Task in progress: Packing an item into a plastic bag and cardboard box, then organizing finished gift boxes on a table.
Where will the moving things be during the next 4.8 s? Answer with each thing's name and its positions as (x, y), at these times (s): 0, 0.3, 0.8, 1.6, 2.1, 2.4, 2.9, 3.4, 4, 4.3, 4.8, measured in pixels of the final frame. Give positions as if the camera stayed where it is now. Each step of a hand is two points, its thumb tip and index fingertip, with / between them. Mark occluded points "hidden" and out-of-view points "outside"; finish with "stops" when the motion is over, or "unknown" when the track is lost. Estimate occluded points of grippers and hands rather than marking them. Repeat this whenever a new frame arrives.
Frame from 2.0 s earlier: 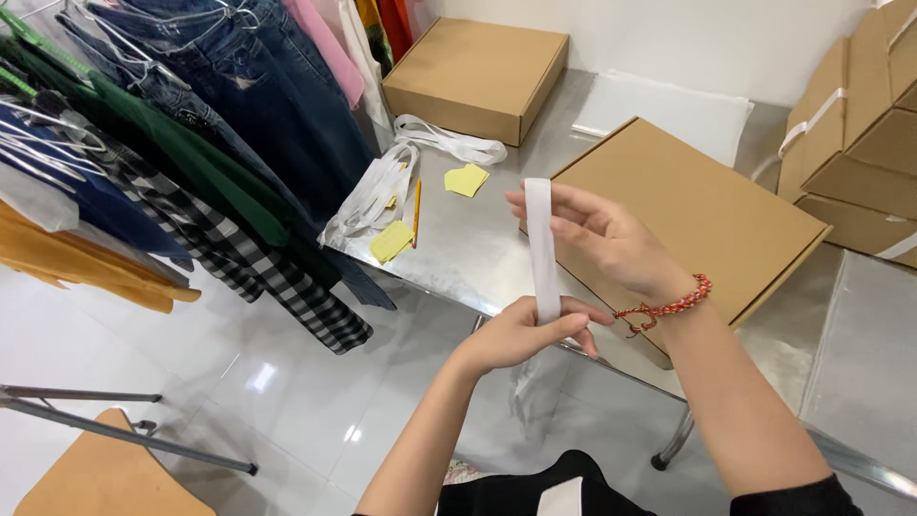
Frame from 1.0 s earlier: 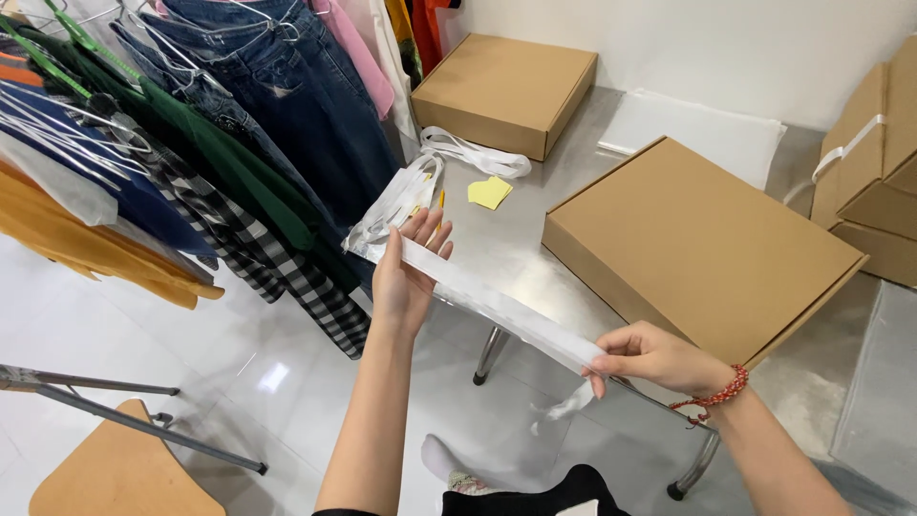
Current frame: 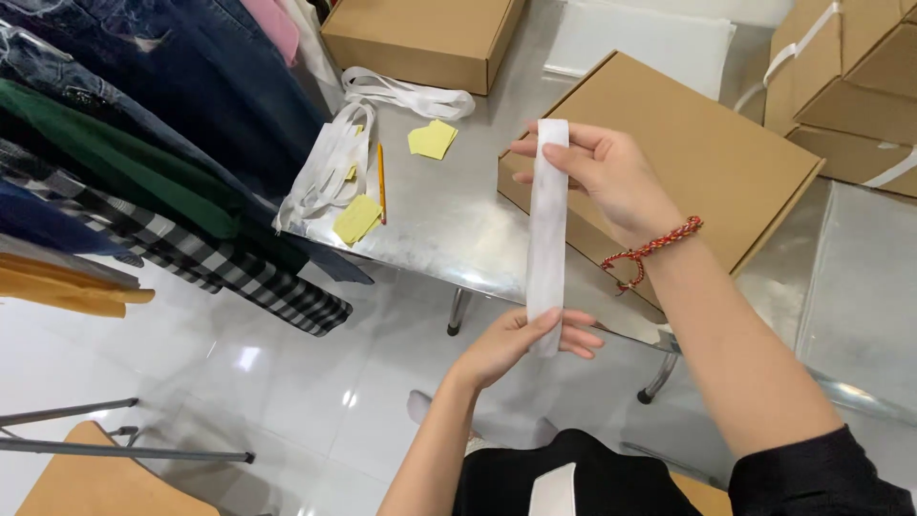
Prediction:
white fabric ribbon: (546, 236) (523, 281) (486, 279) (410, 289) (313, 218) (319, 167) (339, 169) (331, 166) stops
cardboard mailer box: (673, 172) (673, 172) (673, 172) (673, 172) (673, 172) (673, 172) (673, 172) (673, 172) (643, 188) (649, 186) (647, 195)
left hand: (553, 307)/(588, 318) (542, 318)/(576, 316) (488, 215)/(524, 199) (365, 221)/(418, 220) (250, 112)/(305, 122) (287, 60)/(313, 73) (330, 109)/(345, 118) (411, 127)/(426, 132) (506, 199)/(495, 190) (517, 188)/(498, 189) (521, 165)/(514, 179)
right hand: (543, 149)/(527, 127) (524, 226)/(520, 211) (481, 302)/(476, 310) (439, 349)/(441, 313) (292, 253)/(301, 239) (295, 198)/(312, 190) (296, 156)/(333, 153) (492, 164)/(501, 158) (735, 269)/(742, 272) (746, 269)/(749, 273) (773, 238)/(746, 260)

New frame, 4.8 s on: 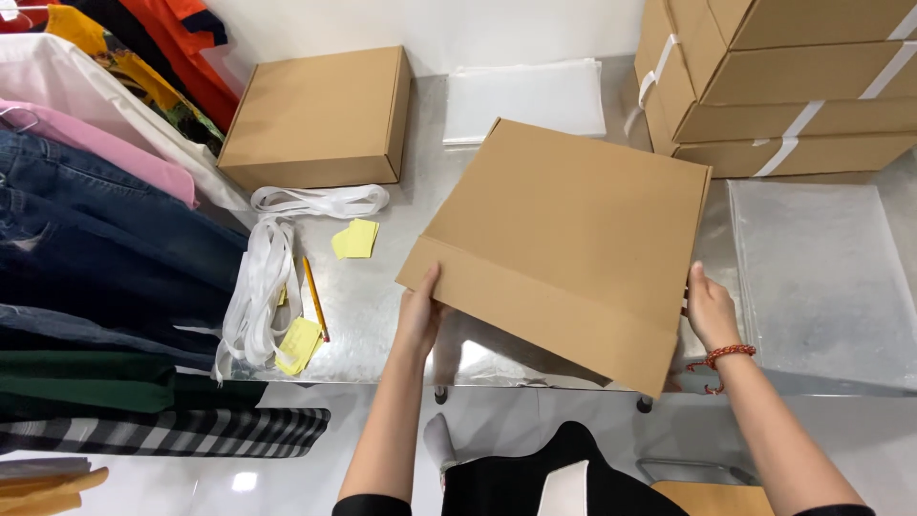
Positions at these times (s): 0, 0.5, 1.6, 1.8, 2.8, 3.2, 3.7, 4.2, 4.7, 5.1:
cardboard mailer box: (566, 251) (537, 250) (450, 253) (449, 238) stops
clear plastic zip bag: hidden (525, 286) (525, 286) (480, 319) (473, 287) (473, 259) (463, 260) (470, 254) (462, 238) (482, 236)
brown shirt: hidden (464, 316) (464, 316) (464, 316) (461, 293) (466, 270) (454, 272) (465, 282) (455, 303) (455, 303)
left hand: (437, 261)/(438, 268) (376, 160)/(383, 156) (403, 297)/(410, 306) (435, 379)/(418, 385) (397, 362)/(385, 330) (374, 307)/(342, 295) (317, 284)/(299, 266) (301, 278)/(312, 245) (309, 273)/(331, 242) (309, 283)/(329, 247)
right hand: (691, 260)/(678, 279) (637, 292)/(643, 263) (577, 267)/(559, 235) (561, 272)/(559, 263) (561, 279)/(559, 226) (558, 250)/(564, 188) (560, 194)/(576, 140) (653, 134)/(600, 149) (552, 193)/(538, 175) (341, 326)/(318, 324)

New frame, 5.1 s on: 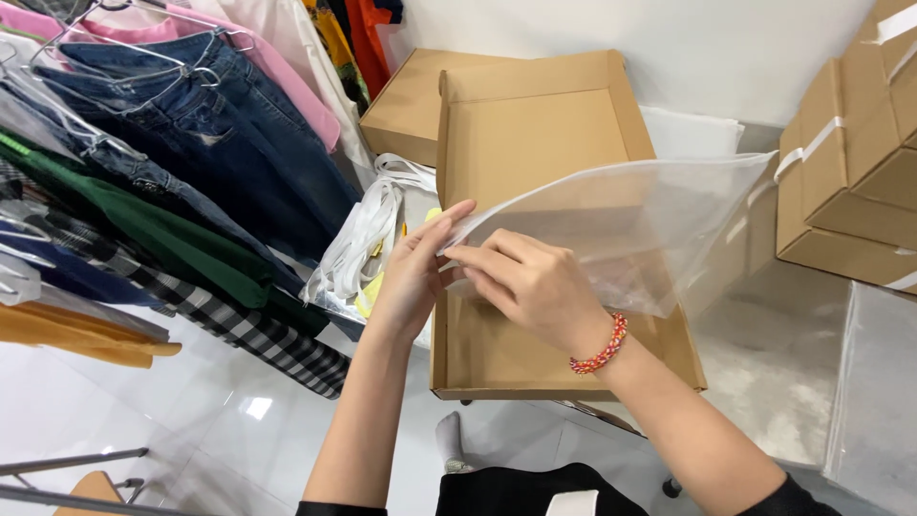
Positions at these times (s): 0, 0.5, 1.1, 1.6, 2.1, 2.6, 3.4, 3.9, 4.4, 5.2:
clear plastic zip bag: (602, 236) (594, 235) (555, 264) (580, 275) (581, 327) (565, 406) (541, 426) (571, 365) (578, 273) (474, 207)
brown shirt: (602, 280) (602, 280) (602, 280) (602, 280) (602, 280) (602, 280) (543, 313) (549, 284) (553, 210) (633, 316)
left hand: (447, 223)/(467, 202) (445, 228)/(464, 203) (422, 257)/(446, 231) (491, 248)/(493, 224) (492, 328)/(472, 336) (441, 376)/(513, 343) (406, 361)/(442, 360) (439, 296)/(464, 284) (450, 197)/(426, 196) (330, 180)/(339, 180)
right hand: (470, 265)/(451, 257) (461, 252)/(448, 249) (613, 210)/(618, 208) (732, 242)/(731, 243) (743, 349)/(741, 348) (631, 498)/(640, 504) (555, 316)/(556, 322) (543, 269)/(573, 298) (570, 196)/(565, 206) (625, 313)/(631, 300)

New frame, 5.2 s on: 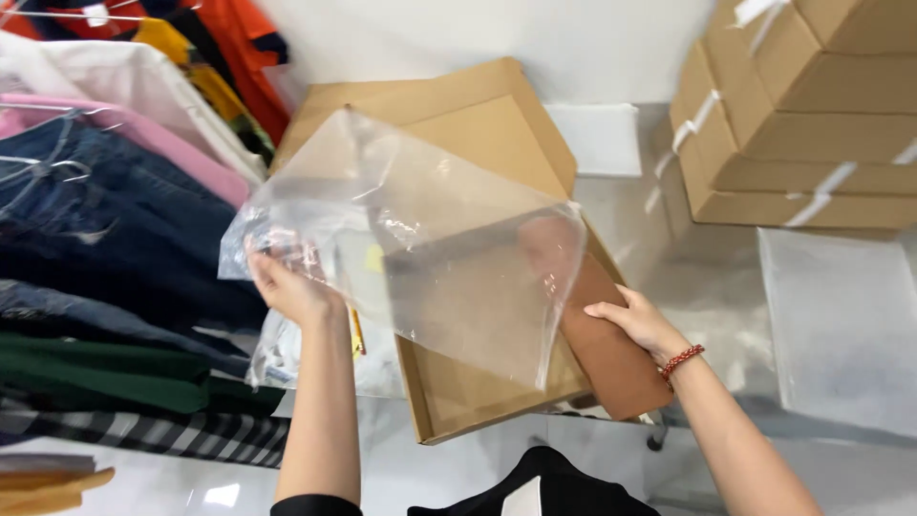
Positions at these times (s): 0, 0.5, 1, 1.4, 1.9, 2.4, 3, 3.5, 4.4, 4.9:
clear plastic zip bag: (415, 244) (432, 266) (345, 326) stops
brown shirt: (595, 318) (665, 333) (425, 462) outside outside outside outside outside outside outside
left hand: (254, 254)/(263, 250) (341, 296)/(309, 304) (290, 383)/(282, 340) outside outside outside outside outside outside outside
right hand: (584, 311)/(584, 295) (671, 330)/(670, 320) (432, 403)/(419, 399) (273, 467)/outside outside outside outside outside outside outside

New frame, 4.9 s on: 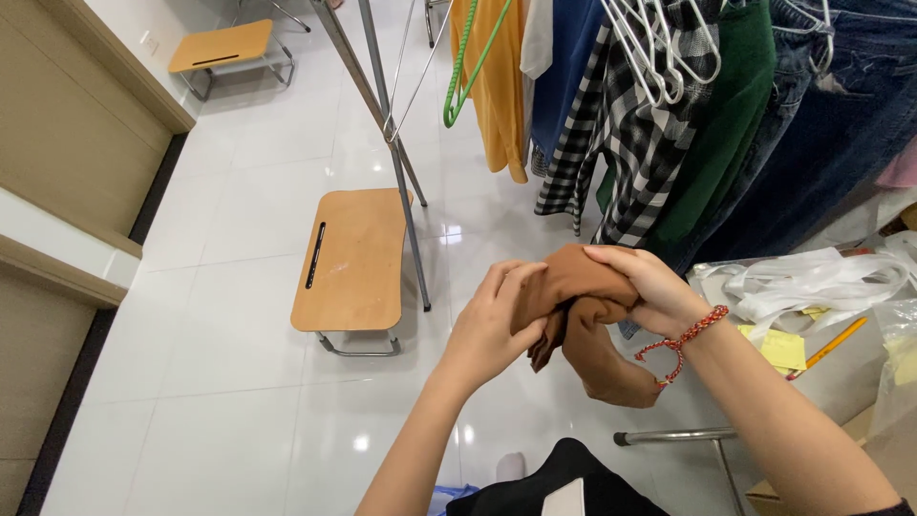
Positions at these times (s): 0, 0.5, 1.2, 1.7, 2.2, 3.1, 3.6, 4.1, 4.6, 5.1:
brown shirt: (580, 308) (573, 321) (562, 313) (555, 262) (532, 198) (534, 183) (543, 197) (580, 220) (570, 236) (532, 201)
silver wire hanger: hidden hidden hidden hidden outside outside (720, 6) (800, 162) (661, 184) (576, 182)
left hand: (542, 326)/(541, 269) (546, 269)/(550, 278) (542, 305)/(527, 281) (542, 192)/(551, 197) (543, 129)/(557, 130) (535, 125)/(546, 126) (549, 134)/(563, 133) (582, 158)/(592, 161) (566, 154)/(574, 153) (539, 127)/(547, 124)
right hand: (583, 251)/(576, 261) (653, 242)/(616, 232) (588, 230)/(570, 219) (661, 200)/(654, 156) outside outside outside (814, 128)/(797, 164) (696, 164)/(679, 189) (601, 165)/(593, 186)

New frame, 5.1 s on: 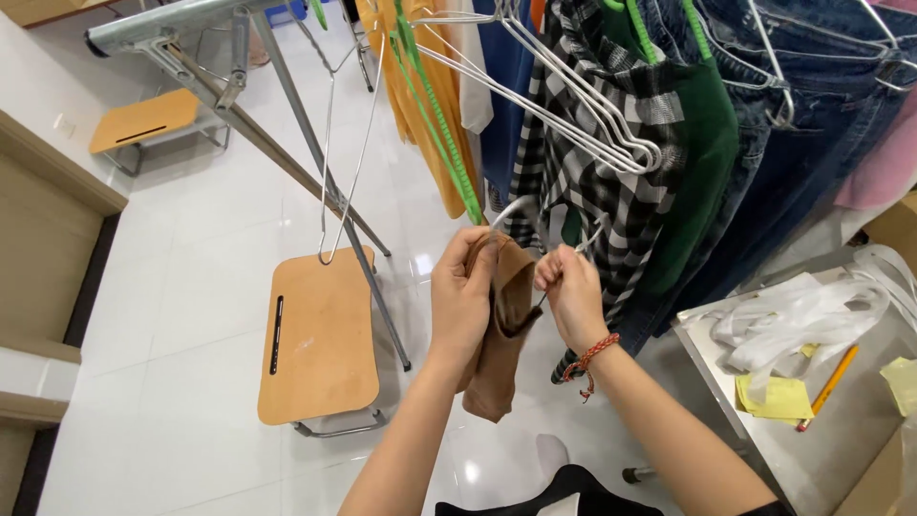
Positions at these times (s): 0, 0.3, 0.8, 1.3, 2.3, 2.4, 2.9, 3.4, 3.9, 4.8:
brown shirt: (499, 327) (485, 309) (521, 317) (542, 341) (626, 409) (647, 410) (674, 266) (576, 157) (583, 188) (684, 217)
silver wire hanger: (542, 265) (559, 254) (596, 249) (525, 276) (582, 300) (614, 293) (635, 95) (558, 7) (561, 5) hidden
left hand: (492, 239)/(501, 235) (403, 239)/(415, 236) (458, 280)/(459, 270) (432, 294)/(437, 286) (495, 278)/(500, 265) (511, 274)/(511, 254) (471, 253)/(484, 250) (461, 260)/(472, 254) (510, 310)/(523, 306) outside
right hand: (565, 246)/(561, 272) (601, 239)/(587, 263) (617, 220)/(608, 253) (574, 282)/(565, 267) (727, 413)/(689, 396) (758, 416)/(715, 391) (736, 202)/(707, 182) (604, 111)/(596, 89) (641, 239)/(659, 210) outside

